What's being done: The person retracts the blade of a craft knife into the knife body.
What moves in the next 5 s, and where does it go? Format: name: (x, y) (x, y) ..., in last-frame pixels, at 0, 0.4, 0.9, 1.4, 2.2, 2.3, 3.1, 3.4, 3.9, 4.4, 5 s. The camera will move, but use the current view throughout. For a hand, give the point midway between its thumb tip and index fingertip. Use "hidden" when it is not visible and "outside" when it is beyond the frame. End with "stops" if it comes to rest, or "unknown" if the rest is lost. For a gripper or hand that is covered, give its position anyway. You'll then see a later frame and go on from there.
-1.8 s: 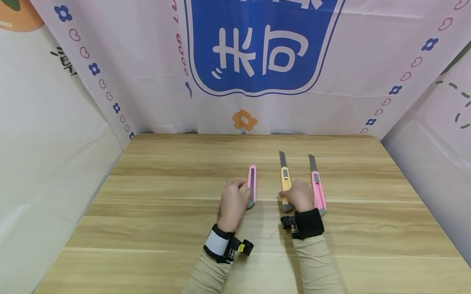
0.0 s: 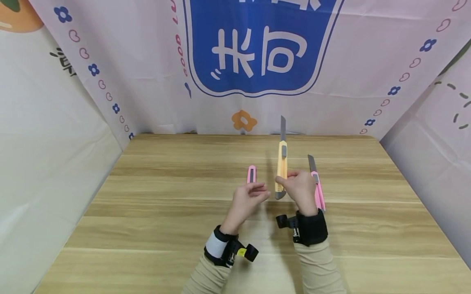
yellow craft knife: (282, 169) (272, 166) (268, 166) (268, 165) (276, 177) (277, 178) (274, 182) (273, 183) (272, 181) stops
left hand: (261, 188) (264, 188) (262, 188) (261, 188) (267, 201) (267, 201) (267, 208) (266, 209) (263, 205) stops
right hand: (274, 178) (264, 176) (259, 177) (267, 165) (269, 161) (269, 160) (264, 163) (263, 163) (262, 161) stops

